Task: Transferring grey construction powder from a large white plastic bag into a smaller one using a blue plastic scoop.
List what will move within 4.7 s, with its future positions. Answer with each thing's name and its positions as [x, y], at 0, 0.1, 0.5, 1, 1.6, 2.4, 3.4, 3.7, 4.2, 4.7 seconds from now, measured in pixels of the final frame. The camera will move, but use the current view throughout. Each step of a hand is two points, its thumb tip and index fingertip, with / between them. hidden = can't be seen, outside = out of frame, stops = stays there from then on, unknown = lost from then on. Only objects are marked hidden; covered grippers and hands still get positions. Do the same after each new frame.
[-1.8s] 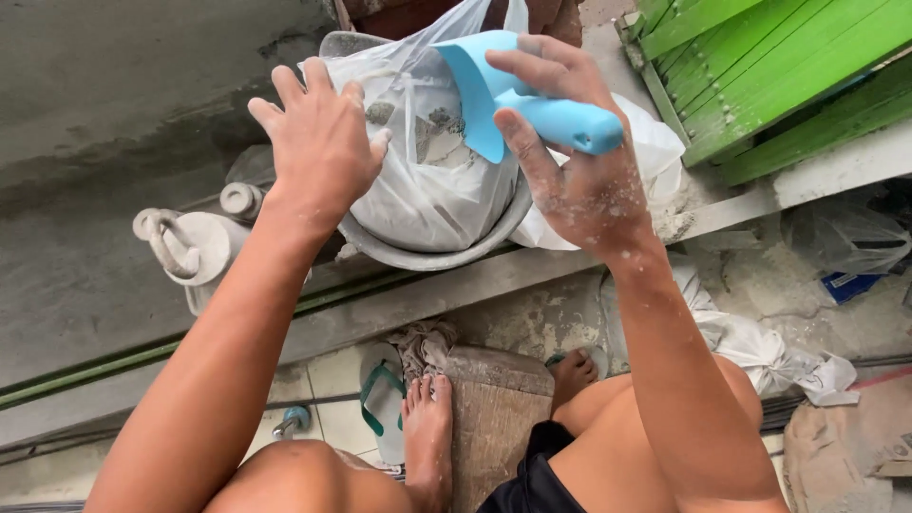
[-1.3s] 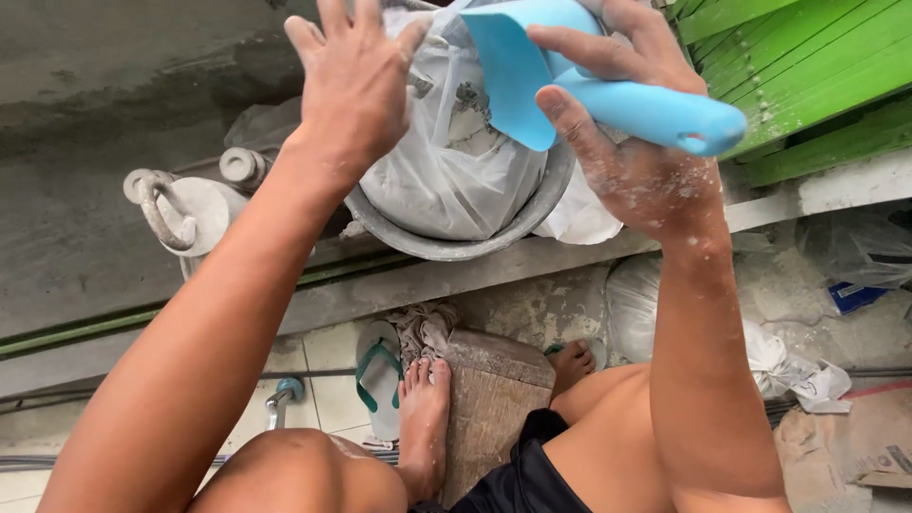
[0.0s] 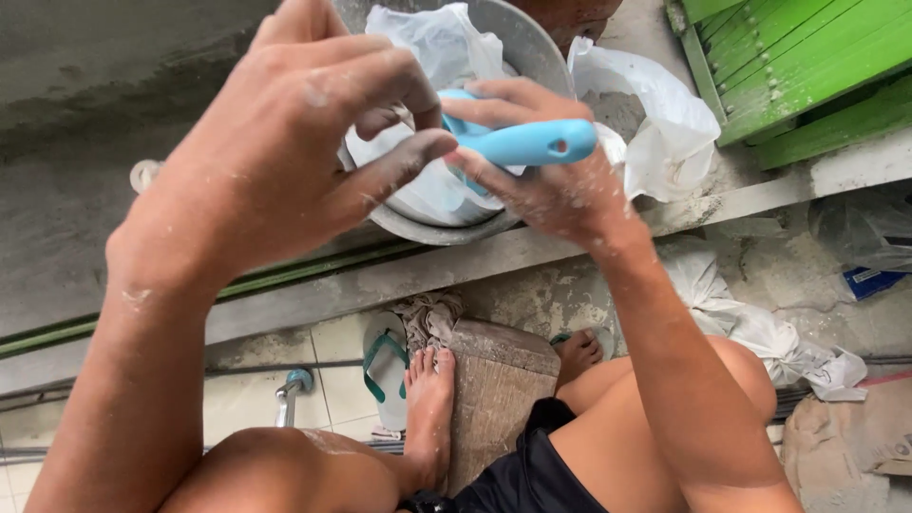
blue plastic scoop: [492, 140] [494, 138] [541, 99] [714, 57] [835, 214] [683, 124] [778, 170] [797, 169] [782, 171] [779, 148]
large white plastic bag of powder: [435, 86] [437, 98] [445, 155] [494, 115] stops
smaller white plastic bag: [644, 125] [644, 125] [644, 125] [644, 125] [644, 125] [765, 144] [664, 138] [638, 139] [624, 141] [624, 130]
left hand: [458, 151]/[418, 131] [466, 146]/[429, 129] [434, 120]/[389, 85] [495, 32]/outside [603, 250]/[632, 200] [554, 246]/[581, 223] [677, 75]/[693, 8] [639, 72]/[633, 74] [667, 40]/[696, 4] outside
right hand: [450, 157]/[447, 107] [456, 147]/[453, 101] [578, 81]/[559, 49] [855, 69]/[785, 5] outside/[896, 211] [684, 128]/[719, 102] [766, 173]/[780, 131] [784, 163]/[812, 126] [783, 169]/[802, 134] [777, 151]/[797, 108]

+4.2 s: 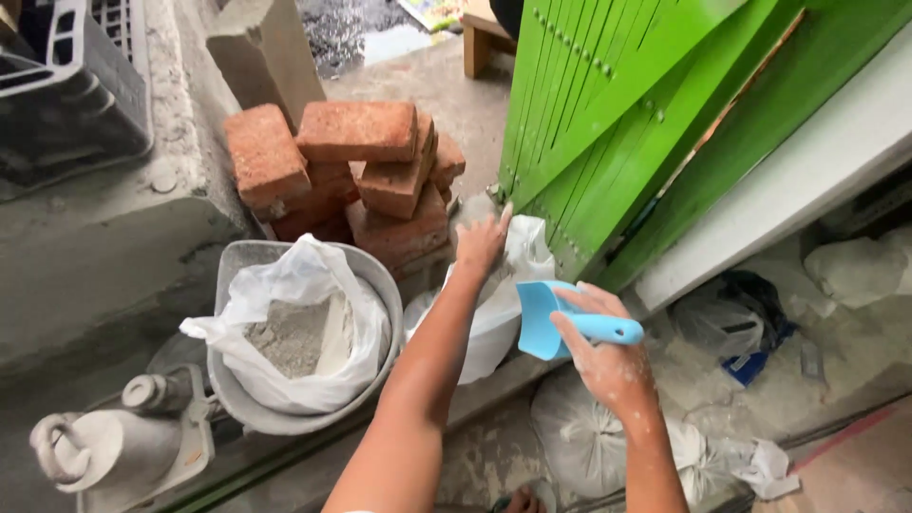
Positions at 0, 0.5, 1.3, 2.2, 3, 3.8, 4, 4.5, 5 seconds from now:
blue plastic scoop: [556, 319] [539, 307] [497, 271] [303, 333] [308, 332] [385, 273] [446, 264] [597, 285] [562, 295]
large white plastic bag of powder: [296, 331] [296, 331] [296, 331] [269, 334] [256, 353] [280, 344] stops
left hand: [499, 233]/[508, 210] [493, 192]/[500, 187] [321, 317]/[304, 282] [231, 299]/[219, 326] [198, 332]/[214, 338] [153, 338]/[146, 317] [213, 326]/[211, 314] [457, 367]/[486, 320] [461, 357]/[440, 338]
right hand: [553, 318]/[558, 292] [536, 310]/[540, 281] [538, 285]/[538, 243] [314, 370]/[282, 353] [314, 332]/[321, 304] [432, 278]/[428, 247] [509, 280]/[501, 240] [653, 309]/[643, 276] [585, 297]/[587, 276]

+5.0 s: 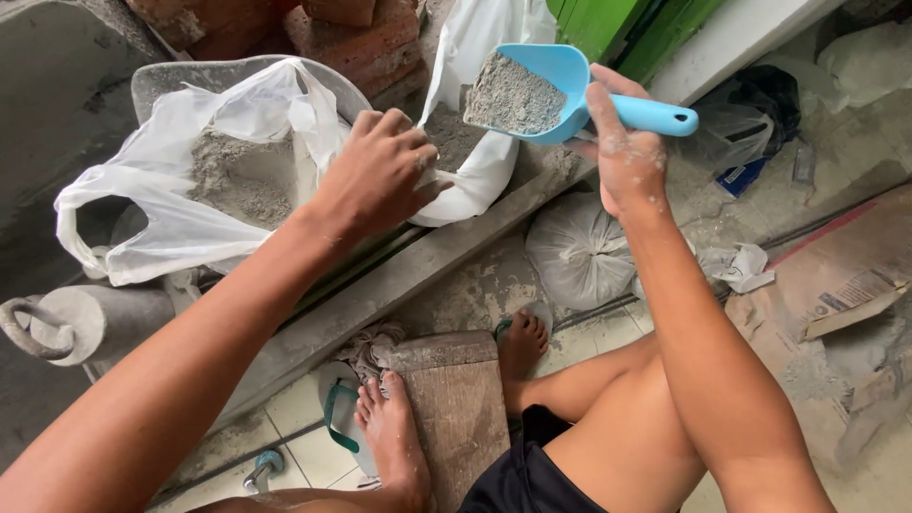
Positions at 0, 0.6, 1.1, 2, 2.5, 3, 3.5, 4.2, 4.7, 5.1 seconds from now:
blue plastic scoop: [567, 97] [523, 70] [343, 92] [260, 146] [250, 180] [274, 142] [398, 76] [561, 73] [536, 40] [556, 48]
large white plastic bag of powder: [228, 171] [228, 171] [228, 171] [209, 175] [191, 176] [194, 189] [239, 173] [239, 173] [239, 173] [285, 156]
smaller white plastic bag: [467, 135] [468, 115] [456, 82] [456, 82] [456, 82] [456, 82] [456, 82] [472, 120] [420, 96] [420, 96]
left hand: [451, 188]/[425, 170] [458, 203]/[439, 183] [203, 180]/[125, 108] [161, 152]/[147, 209] [149, 136]/[139, 193] [118, 138]/[118, 193] [126, 73]/[85, 62] [414, 156]/[416, 145] [305, 116]/outside [268, 22]/[268, 39]
right hand: [597, 91]/[597, 69] [505, 89]/[506, 64] [399, 129]/[386, 84] [284, 194]/[256, 189] [264, 206]/[250, 187] [307, 122]/[304, 93] [480, 73]/[468, 27] [581, 73]/[598, 36] [532, 85]/[518, 55] [564, 65]/[571, 16]

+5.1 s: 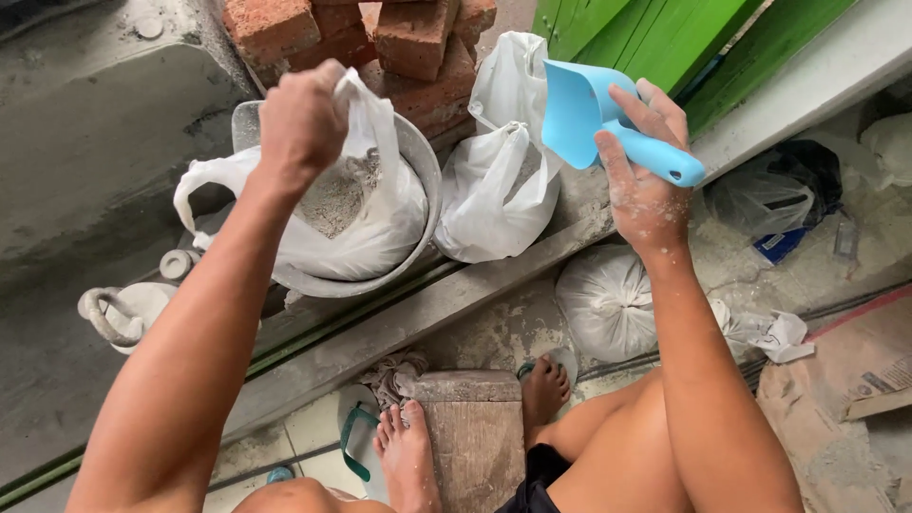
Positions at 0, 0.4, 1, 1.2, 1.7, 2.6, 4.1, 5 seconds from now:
blue plastic scoop: [598, 121] [606, 95] [327, 190] [340, 175] [338, 190] [443, 137] [644, 128] [507, 168]
large white plastic bag of powder: [349, 192] [342, 195] [308, 207] [311, 193] [312, 200] [323, 202] [316, 187] [316, 187]
left hand: [349, 80]/[346, 93] [354, 107]/[296, 49] [233, 183]/[220, 225] [239, 182]/[253, 215] [241, 172]/[262, 202] [232, 171]/[225, 189] [519, 239]/[514, 236] [486, 279]/[494, 266]
right hand: [605, 135]/[614, 96] [642, 131]/[669, 70] [353, 238]/[324, 222] [360, 221]/[343, 212] [344, 187]/[344, 178] [516, 117]/[492, 114] [734, 152]/[707, 129] [504, 200]/[492, 187]

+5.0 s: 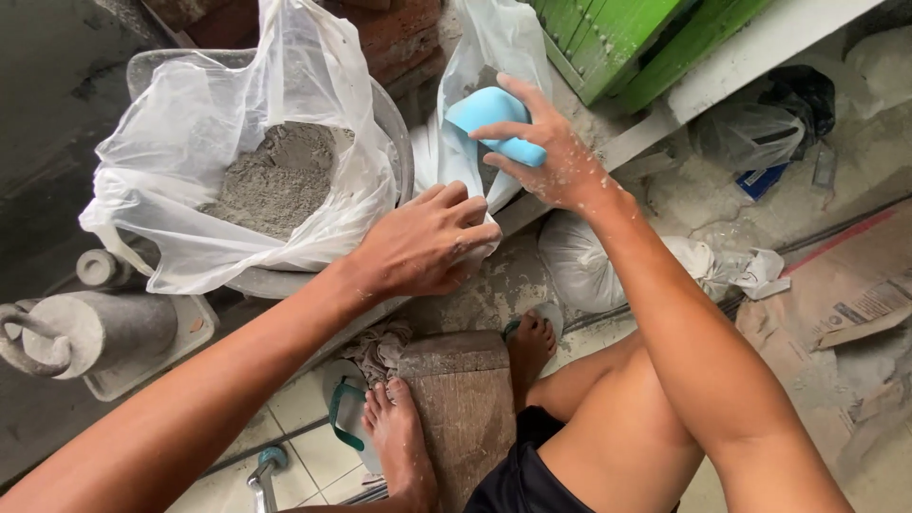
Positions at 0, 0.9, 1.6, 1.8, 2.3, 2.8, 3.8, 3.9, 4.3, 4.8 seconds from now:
blue plastic scoop: [492, 120] [495, 126] [550, 106] [549, 100] [549, 36] [348, 109] [279, 174] [282, 171] [318, 152] [333, 110]
large white plastic bag of powder: [264, 164] [264, 164] [264, 164] [264, 164] [264, 164] [269, 185] [253, 175] [254, 173] [282, 179] [266, 199]
smaller white plastic bag: [477, 128] [501, 90] [486, 135] [490, 144] [496, 151] stops
left hand: [476, 254]/[485, 240] [506, 196]/[485, 209] [434, 185]/[442, 177] [479, 228]/[458, 208] [200, 139]/[65, 107] [160, 159]/[179, 209] [171, 135]/[140, 195] [181, 129]/[147, 188] [213, 120]/[197, 180] [131, 146]/[138, 203]
right hand: [490, 159]/[474, 145] [495, 129]/[497, 96] [547, 110]/[551, 77] [544, 99]/[551, 62] [653, 68]/outside [466, 214]/[458, 111] [300, 200]/[280, 168] [300, 190]/[285, 165] [342, 139]/[338, 125] [408, 91]/[390, 75]

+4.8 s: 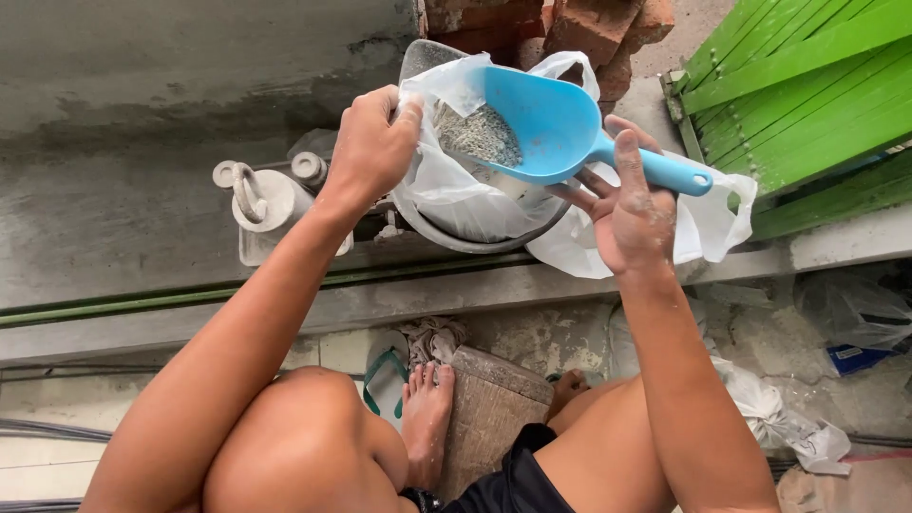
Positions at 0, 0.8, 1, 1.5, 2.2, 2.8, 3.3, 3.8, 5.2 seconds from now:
blue plastic scoop: [559, 131] [793, 191] [842, 253] [718, 244] [730, 196] [556, 154] [504, 166] [501, 172] [780, 197]
large white plastic bag of powder: [470, 171] [490, 140] [490, 140] [490, 140] [490, 140] [490, 140] [470, 163] [459, 171] [443, 130]
smaller white plastic bag: [670, 221] [670, 221] [670, 221] [648, 218] [654, 212] stops
left hand: [414, 99]/[399, 136] [580, 180]/[609, 140] [583, 228]/[654, 209] [568, 236]/[581, 236] [562, 232]/[583, 223] [415, 112]/[377, 109] [440, 162]/[443, 169] [434, 92]/[431, 130] [611, 202]/[628, 163]
right hand: [627, 139]/[608, 124] outside/[873, 218] outside [780, 254]/[769, 244] [739, 214]/[768, 181] [555, 217]/[560, 170] [492, 192]/[487, 171] [501, 176]/[502, 169] [869, 252]/[839, 216]

